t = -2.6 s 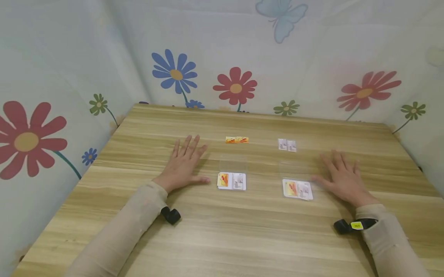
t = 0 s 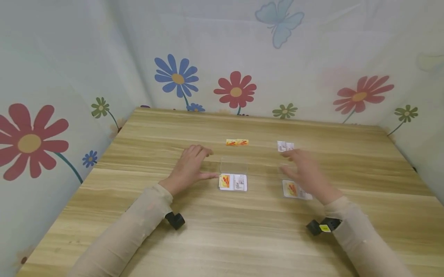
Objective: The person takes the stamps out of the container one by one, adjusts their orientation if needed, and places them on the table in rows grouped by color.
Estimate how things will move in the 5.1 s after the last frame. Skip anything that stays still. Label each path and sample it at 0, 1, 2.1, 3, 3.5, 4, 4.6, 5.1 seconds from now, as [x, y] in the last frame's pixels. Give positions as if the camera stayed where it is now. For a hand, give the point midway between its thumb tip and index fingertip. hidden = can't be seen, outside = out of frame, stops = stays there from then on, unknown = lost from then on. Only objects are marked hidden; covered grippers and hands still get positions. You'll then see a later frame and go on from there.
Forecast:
left hand: [211, 164] [217, 175] [218, 180] [218, 181] unknown
right hand: [275, 160] [248, 170] [228, 175] [221, 177] stops

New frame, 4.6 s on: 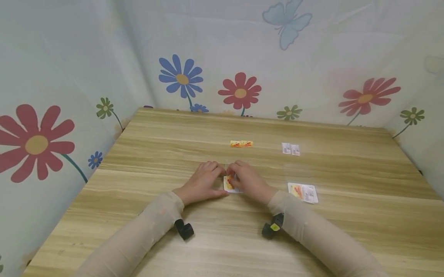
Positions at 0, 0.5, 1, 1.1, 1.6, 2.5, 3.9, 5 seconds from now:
yellow and orange stamp: [230, 182] [231, 183] [231, 181] [231, 180] [235, 175] [242, 161] [257, 141] [259, 142]
right hand: [225, 176] [226, 177] [227, 176] [228, 175] [233, 170] [243, 156] [258, 140] [260, 143]

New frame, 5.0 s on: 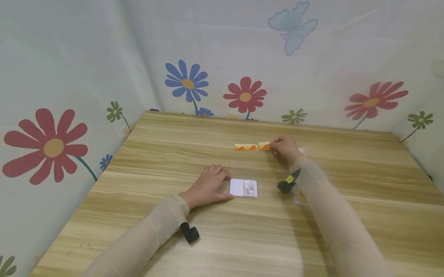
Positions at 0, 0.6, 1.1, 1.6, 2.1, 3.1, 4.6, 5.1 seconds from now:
right hand: [265, 146] [265, 147] [267, 144] [269, 138] [270, 134] [266, 146] [249, 179] [247, 183]

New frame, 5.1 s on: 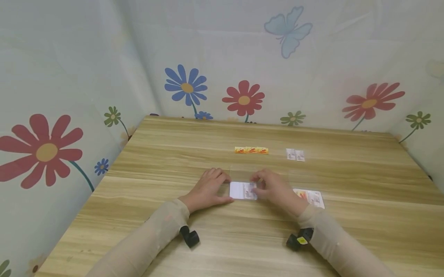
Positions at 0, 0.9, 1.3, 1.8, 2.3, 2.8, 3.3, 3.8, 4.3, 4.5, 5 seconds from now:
white and purple stamp: [250, 191] [250, 191] [250, 191] [250, 192] [250, 192] [251, 189] [253, 181] [260, 167] [269, 157] [271, 154] [282, 149]
right hand: [247, 185] [246, 186] [246, 185] [246, 185] [245, 184] [247, 181] [253, 172] [260, 159] [268, 150] [270, 147] [280, 141]

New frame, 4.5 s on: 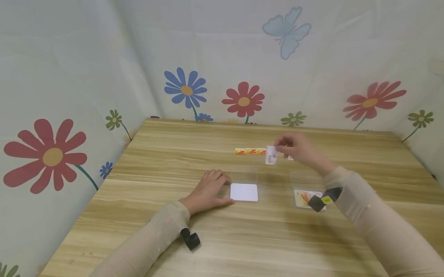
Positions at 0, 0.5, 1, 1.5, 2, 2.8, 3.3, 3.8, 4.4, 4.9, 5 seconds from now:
white and purple stamp: [271, 155] [282, 150] [290, 146] [298, 145] [304, 147] [311, 150] [312, 154] stops
right hand: [270, 148] [280, 142] [288, 139] [295, 138] [301, 141] [307, 143] [309, 147] [307, 150] [306, 151] [309, 149] [310, 148]

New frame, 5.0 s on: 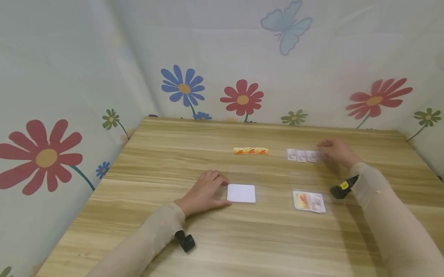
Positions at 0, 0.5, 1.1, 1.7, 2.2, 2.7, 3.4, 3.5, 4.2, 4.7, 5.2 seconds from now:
left hand: [226, 192] [227, 190] [234, 186] [246, 190] [257, 193] [266, 195] [280, 196] [282, 196] [288, 196] stops
right hand: [310, 148] [315, 145] [317, 151] [313, 163] [309, 173] [304, 181] [299, 188] [298, 190] [296, 193] [294, 196] [293, 196]

